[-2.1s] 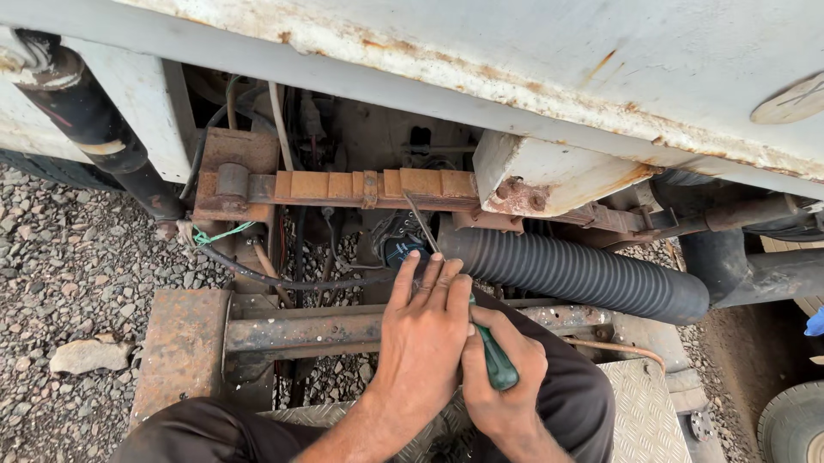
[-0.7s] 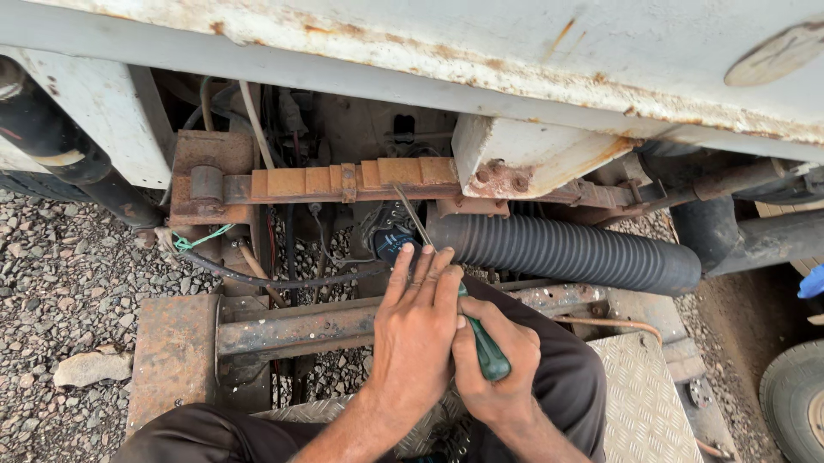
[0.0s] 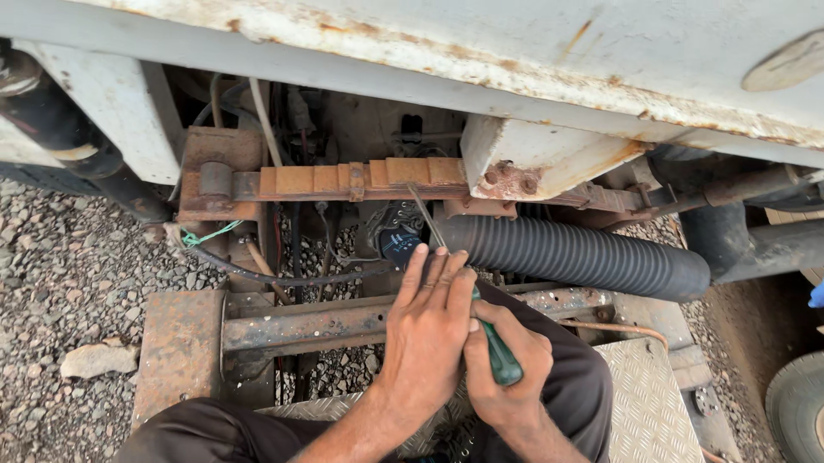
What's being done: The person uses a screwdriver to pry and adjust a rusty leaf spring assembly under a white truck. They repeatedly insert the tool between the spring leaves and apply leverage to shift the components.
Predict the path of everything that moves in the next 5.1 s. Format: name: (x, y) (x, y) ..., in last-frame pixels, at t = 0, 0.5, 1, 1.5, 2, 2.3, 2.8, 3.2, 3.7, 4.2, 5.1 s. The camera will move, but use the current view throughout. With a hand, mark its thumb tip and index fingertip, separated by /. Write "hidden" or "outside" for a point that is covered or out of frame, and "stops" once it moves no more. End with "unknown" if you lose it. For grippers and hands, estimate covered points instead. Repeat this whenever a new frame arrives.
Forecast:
green-handled screwdriver: (471, 293) (475, 290) (476, 293) (476, 293) (478, 295) (477, 295) (478, 296) (466, 291) (459, 287) (458, 287) (446, 256)
left hand: (464, 323)/(460, 270) (466, 317)/(465, 269) (467, 317)/(466, 270) (464, 319)/(465, 269) (469, 319)/(472, 272) (470, 319)/(469, 272) (470, 318)/(472, 271) (454, 322)/(455, 269) (454, 315)/(448, 265) (451, 317)/(444, 265) (435, 280)/(438, 236)
right hand: (476, 321)/(474, 304) (478, 322)/(473, 307) (481, 324)/(475, 309) (476, 324)/(473, 307) (478, 324)/(476, 309) (476, 326)/(473, 309) (477, 323)/(473, 306) (468, 321)/(462, 305) (463, 318)/(455, 304) (462, 318)/(454, 301) (446, 286)/(441, 272)

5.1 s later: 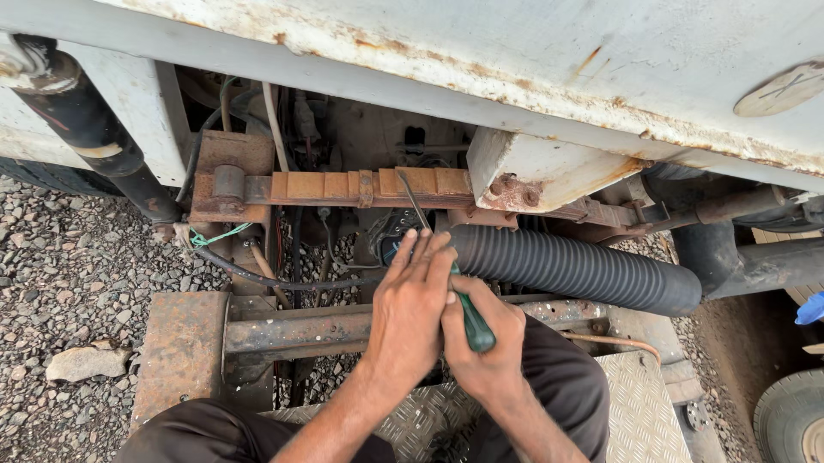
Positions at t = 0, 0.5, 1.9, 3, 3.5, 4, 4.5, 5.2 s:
green-handled screwdriver: (451, 265) (456, 263) (462, 267) (454, 267) (451, 265) (451, 267) (460, 284) (466, 297)
left hand: (439, 289)/(443, 245) (446, 288)/(452, 247) (451, 294)/(465, 252) (448, 291)/(460, 256) (446, 289)/(460, 256) (449, 289)/(461, 258) (444, 317)/(464, 275) (454, 322)/(469, 279)
right hand: (451, 294)/(446, 281) (456, 294)/(453, 285) (458, 292)/(457, 279) (443, 298)/(447, 278) (441, 296)/(447, 276) (442, 300)/(445, 281) (454, 320)/(458, 301) (463, 330)/(462, 310)

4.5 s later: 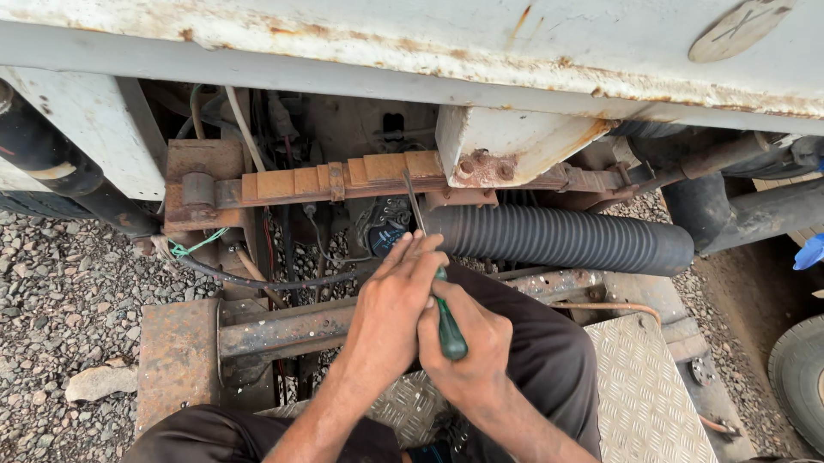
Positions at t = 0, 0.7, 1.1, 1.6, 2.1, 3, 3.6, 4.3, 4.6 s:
green-handled screwdriver: (435, 265) (444, 277) (441, 290) (452, 287) (454, 281) (441, 258) (434, 245) (448, 269) (437, 247)
left hand: (424, 299)/(439, 256) (435, 303)/(445, 259) (434, 317)/(442, 271) (446, 313)/(452, 269) (446, 306)/(451, 265) (430, 288)/(441, 244) (428, 272)/(436, 234) (435, 289)/(441, 258) (435, 266)/(436, 237)
right hand: (431, 301)/(434, 282) (443, 311)/(440, 290) (447, 318)/(443, 301) (456, 321)/(453, 302) (455, 314)/(453, 292) (439, 287)/(439, 268) (434, 277)/(436, 257) (454, 294)/(450, 277) (440, 277)/(437, 262)

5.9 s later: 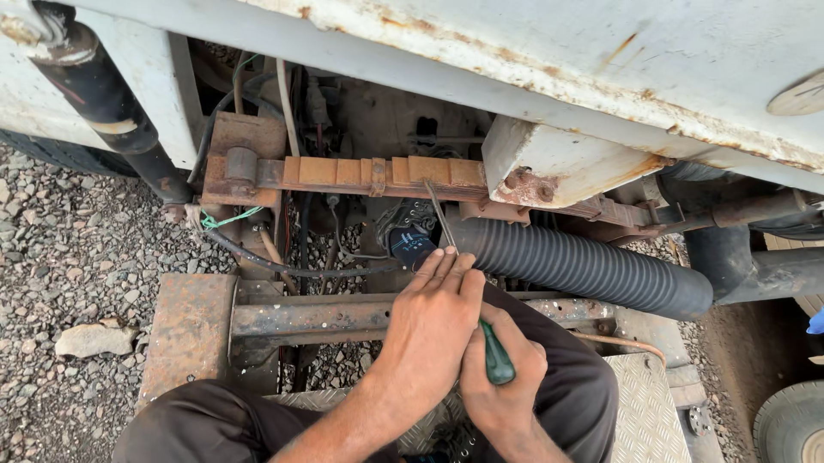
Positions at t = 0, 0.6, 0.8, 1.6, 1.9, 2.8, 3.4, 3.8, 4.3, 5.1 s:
green-handled screwdriver: (470, 287) (461, 266) (454, 259) (453, 254) (453, 254) (461, 281) (470, 296) (467, 293) (464, 283) (473, 283)
left hand: (456, 318)/(462, 277) (443, 289)/(453, 252) (440, 282)/(451, 251) (439, 277)/(448, 239) (442, 277)/(449, 241) (451, 306)/(457, 265) (456, 315)/(462, 277) (458, 320)/(461, 279) (452, 304)/(458, 267) (461, 308)/(472, 266)
right hand: (478, 327)/(472, 307) (462, 303)/(460, 285) (454, 300)/(453, 279) (453, 293)/(449, 273) (455, 291)/(451, 270) (469, 319)/(462, 300) (479, 327)/(472, 310) (479, 332)/(472, 309) (473, 320)/(466, 301) (470, 319)/(470, 300)

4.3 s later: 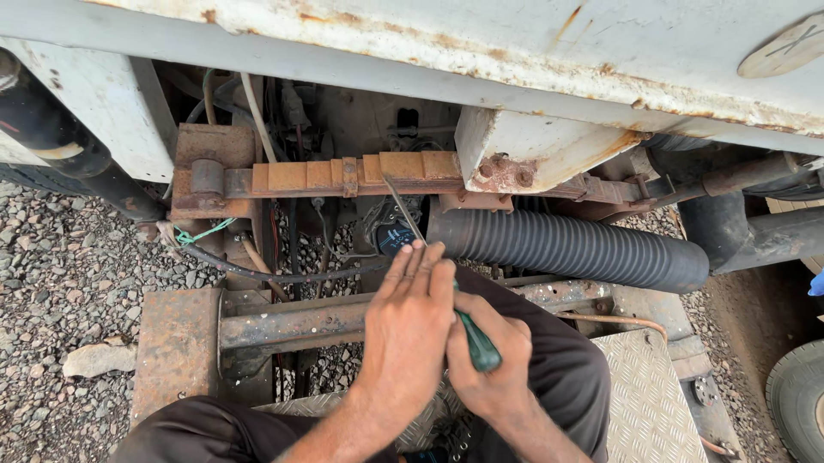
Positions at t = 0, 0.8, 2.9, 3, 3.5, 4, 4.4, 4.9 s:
green-handled screwdriver: (444, 279) (454, 278) outside outside (655, 355) (423, 272) (420, 291) (418, 297)
right hand: (455, 317)/(447, 297) (454, 315)/(452, 296) outside outside (790, 395)/(695, 370) (430, 306)/(402, 273) (432, 288)/(413, 312) (426, 265)/(403, 289)

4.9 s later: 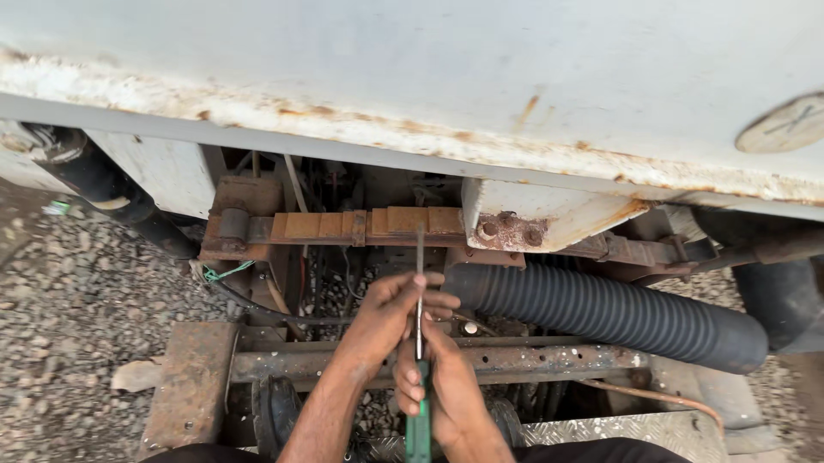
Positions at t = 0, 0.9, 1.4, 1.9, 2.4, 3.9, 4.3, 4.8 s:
green-handled screwdriver: (420, 347) (422, 348) (433, 351) (435, 356) (427, 358) (426, 351) (430, 359) (430, 357)
left hand: (415, 276)/(435, 278) (435, 302)/(435, 273) (442, 305)/(443, 276) (436, 305)/(441, 277) (436, 308)/(436, 281) (437, 296)/(439, 268) (439, 310)/(441, 282) (440, 314)/(441, 285)
right hand: (430, 315)/(405, 338) (436, 300)/(425, 331) (442, 299)/(435, 322) (443, 296)/(441, 321) (438, 306)/(433, 328) (436, 302)/(429, 322) (437, 311)/(439, 338) (438, 310)/(437, 340)

